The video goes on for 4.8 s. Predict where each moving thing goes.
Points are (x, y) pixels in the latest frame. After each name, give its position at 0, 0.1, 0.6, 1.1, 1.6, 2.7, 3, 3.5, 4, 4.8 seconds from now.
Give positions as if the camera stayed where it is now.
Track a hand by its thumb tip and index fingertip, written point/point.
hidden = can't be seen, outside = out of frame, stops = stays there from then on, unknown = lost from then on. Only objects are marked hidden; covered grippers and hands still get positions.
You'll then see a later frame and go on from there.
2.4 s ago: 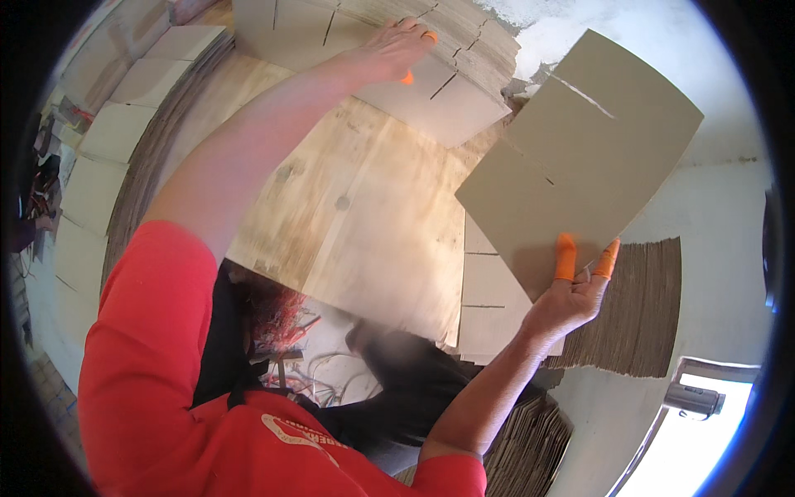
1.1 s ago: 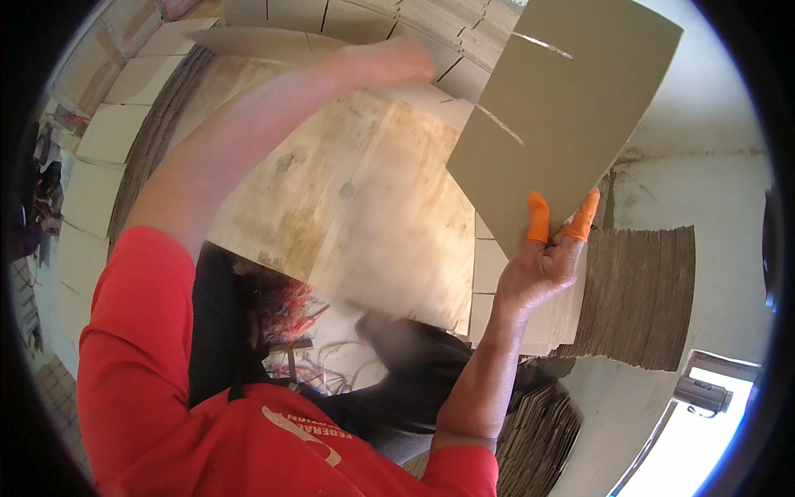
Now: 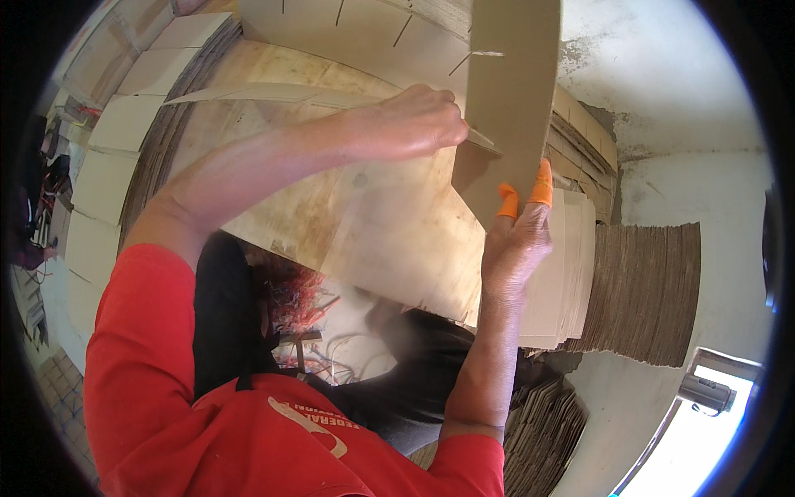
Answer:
short slotted cardboard divider: (507, 106) (516, 129) (532, 115) (526, 113) (501, 128) (490, 172) (463, 211) (481, 202) (475, 209) (475, 209)
long slotted cardboard strip: (329, 98) (341, 116) (387, 150) (383, 168) (370, 176) (366, 250) (338, 248) (364, 239) (368, 236) (360, 235)
long slotted cardboard strip: (373, 37) (373, 37) (373, 37) (386, 42) (369, 47) (343, 119) (346, 154) (378, 147) (359, 137) (359, 137)
long slotted cardboard strip: hidden hidden hidden hidden (348, 31) (348, 31) (348, 31) (385, 48) (381, 70) (348, 54)
left hand: (430, 137)/(430, 133) (445, 162)/(446, 156) (441, 50)/(449, 25) (432, 42)/(442, 40) (446, 60)/(451, 60) (431, 121)/(439, 121) (422, 141)/(434, 136) (407, 48)/(429, 28) (409, 20)/(409, 14) (312, 236)/(327, 217)
right hand: (511, 197)/(539, 163) (506, 189)/(532, 157) (508, 194)/(559, 171) (505, 195)/(562, 176) (493, 204)/(532, 166) (508, 296)/(534, 248) (493, 278)/(495, 240) (510, 277)/(511, 235) (510, 279)/(528, 238) (561, 310)/(579, 316)

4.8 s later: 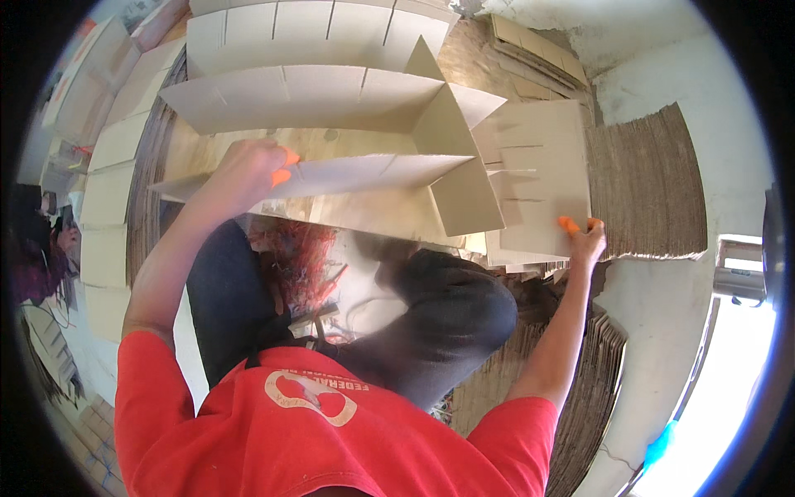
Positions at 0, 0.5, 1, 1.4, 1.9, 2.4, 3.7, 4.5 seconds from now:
long slotted cardboard strip: (333, 175) (316, 175) (308, 172) (307, 174) (308, 165) (311, 171) (311, 171) (327, 174)
long slotted cardboard strip: (329, 98) (329, 98) (329, 98) (329, 98) (329, 98) (296, 111) (322, 115) (322, 115)
short slotted cardboard divider: (540, 180) (515, 101) (467, 111) (464, 110) (434, 121) (414, 125) (380, 145) (380, 145)
short slotted cardboard divider: hidden (502, 266) (502, 266) (502, 266) (502, 266) (502, 266) (533, 186) (613, 114)
left hand: (285, 178)/(295, 159) (326, 165)/(333, 144) (340, 152)/(345, 140) (340, 152)/(345, 141) (341, 147)/(346, 138) (307, 76)/(309, 72) (500, 173)/(495, 165) (302, 189)/(304, 155)
right hand: (562, 218)/(583, 222) (582, 165)/(611, 116) (531, 159)/(552, 97) (524, 164)/(548, 106) (488, 154)/(500, 95) (461, 165)/(467, 107) (530, 228)/(570, 215) (647, 189)/(674, 160)

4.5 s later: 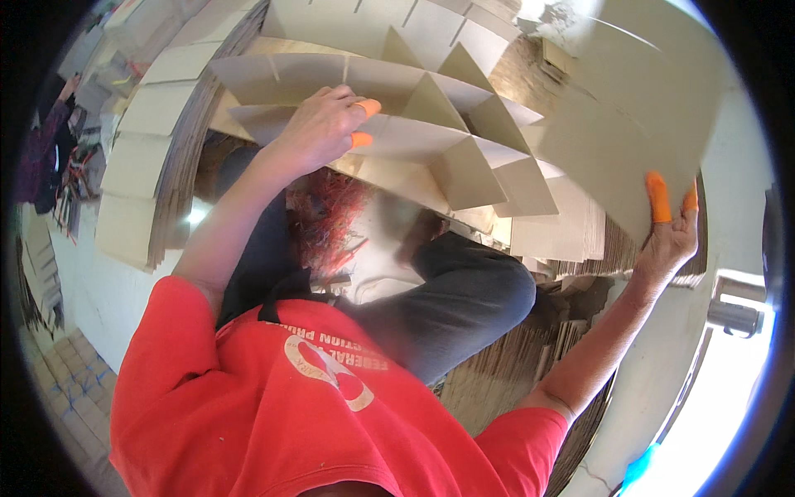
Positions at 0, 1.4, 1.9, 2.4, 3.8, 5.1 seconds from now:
long slotted cardboard strip: (379, 137) (333, 130) (379, 128) (383, 134) (290, 135) (373, 143)
long slotted cardboard strip: (379, 84) (379, 84) (379, 84) (379, 84) (379, 84) (359, 101)
short slotted cardboard divider: (634, 118) (370, 96) (373, 117) (373, 117) hidden hidden
short slotted cardboard divider: (556, 224) (556, 224) (556, 224) (555, 188) (225, 82) (375, 136)
left hand: (365, 136)/(375, 106) (349, 110)/(351, 103) (326, 119)/(335, 82) (297, 121)/(300, 87) (276, 117)/(272, 105) (326, 78)/(340, 52)
right hand: (656, 181)/(680, 165) (418, 126)/(414, 82) (567, 147)/(589, 138) (567, 231)/(591, 231) (358, 84)/(365, 17) (401, 132)/(413, 112)

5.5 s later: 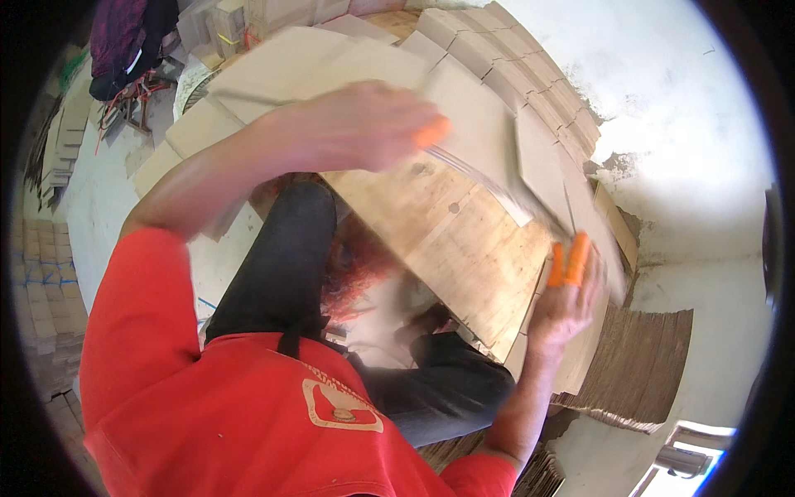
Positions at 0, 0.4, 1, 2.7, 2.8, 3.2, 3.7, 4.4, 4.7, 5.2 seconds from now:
long slotted cardboard strip: (481, 133) (481, 133) (481, 133) (461, 196) (459, 196) (430, 196) (435, 182) (439, 195) (430, 193) (422, 192)
short slotted cardboard divider: (574, 342) (574, 342) (574, 342) (615, 326) (622, 323) (603, 267) (591, 255) (581, 243) (571, 235) (567, 230)
left hand: (397, 139)/(439, 123) (242, 128)/(244, 118) (455, 142)/(476, 115) (513, 224)/(511, 222) (515, 226)/(513, 224) (509, 231)/(510, 231) (508, 224)/(508, 225) (511, 243)/(512, 242) (504, 237)/(505, 238) (497, 235)/(498, 234)
right hand: (560, 254)/(579, 236) (570, 303)/(586, 301) (543, 213)/(555, 222) (617, 369)/(618, 367) (619, 367)/(622, 364) (595, 319)/(627, 304) (589, 302)/(619, 286) (567, 292)/(597, 275) (556, 285)/(589, 269) (554, 275)/(585, 260)

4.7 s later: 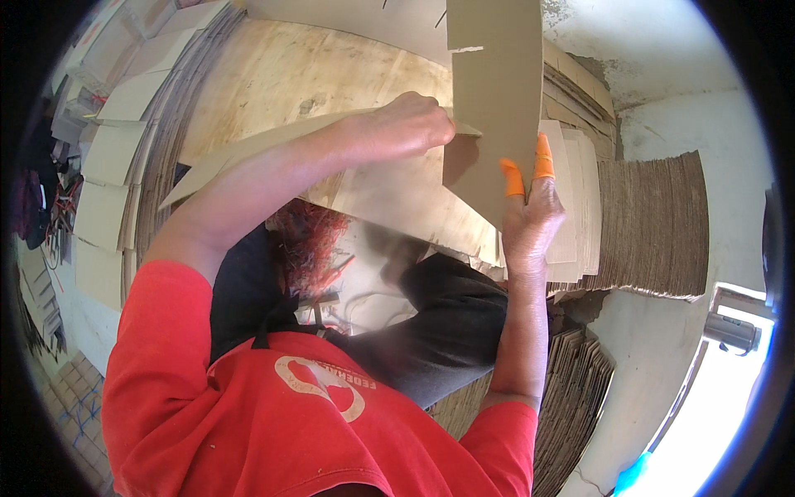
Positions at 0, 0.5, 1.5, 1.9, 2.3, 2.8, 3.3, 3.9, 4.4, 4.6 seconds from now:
long slotted cardboard strip: (317, 129) (309, 132) (369, 143) (391, 142) (387, 142) (377, 147) (367, 164) (372, 179) (380, 180) (370, 173)
short slotted cardboard divider: (494, 99) (486, 96) (498, 69) (510, 63) (516, 58) (506, 62) (499, 75) (479, 161) (483, 168) (483, 168)
long slotted cardboard strip: (360, 17) (360, 17) (360, 17) outside (375, 4) (354, 23) (348, 44) (375, 121) (338, 109) (338, 109)
left hand: (421, 135)/(423, 135) (412, 137)/(414, 134) (418, 12)/outside outside (413, 2)/outside (429, 34)/(435, 36) (431, 43)/(430, 44) (417, 111)/(446, 71) (314, 174)/(344, 137) (329, 160)/(353, 138)
right hand: (510, 167)/(544, 134) (502, 156)/(534, 124) (498, 157)/(537, 121) (506, 158)/(541, 120) (506, 154)/(543, 118) (505, 152)/(536, 111) (512, 179)/(532, 127) (507, 207)/(505, 181) (554, 229)/(587, 228) (582, 235)/(602, 238)

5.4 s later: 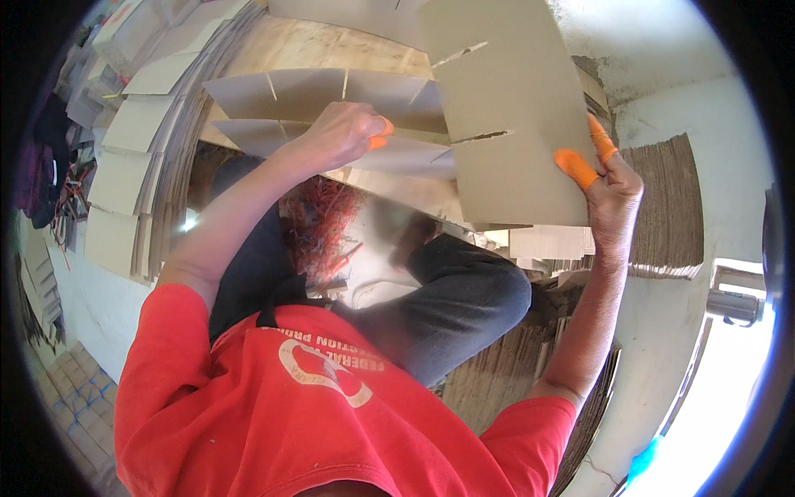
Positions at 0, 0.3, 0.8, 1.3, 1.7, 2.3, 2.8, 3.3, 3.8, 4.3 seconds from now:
long slotted cardboard strip: (354, 152) (352, 151) (345, 144) (357, 148) (390, 145) (395, 145) (342, 140) (337, 141) (343, 135) (392, 142)
short slotted cardboard divider: (512, 112) (506, 114) (472, 119) (441, 130) stops
short slotted cardboard divider: (547, 242) (547, 242) (547, 242) (547, 242) (547, 242) (573, 186) (455, 102) (381, 87) (366, 120) (382, 125)
left hand: (380, 141)/(384, 131) (380, 138)/(384, 129) (383, 137)/(387, 127) (388, 130)/(392, 122) (385, 136)/(389, 119) (330, 126)/(335, 102) (325, 128)/(327, 116) (334, 123)/(338, 117) (332, 118)/(343, 112) (340, 142)/(367, 96)
right hand: (564, 157)/(588, 116) (558, 158)/(579, 113) (513, 149)/(523, 107) (466, 163)/(467, 121) (569, 183)/(585, 168) (588, 219)/(598, 228) (564, 122)/(590, 75) (464, 88)/(483, 36) (394, 146)/(399, 103) (572, 205)/(600, 202)

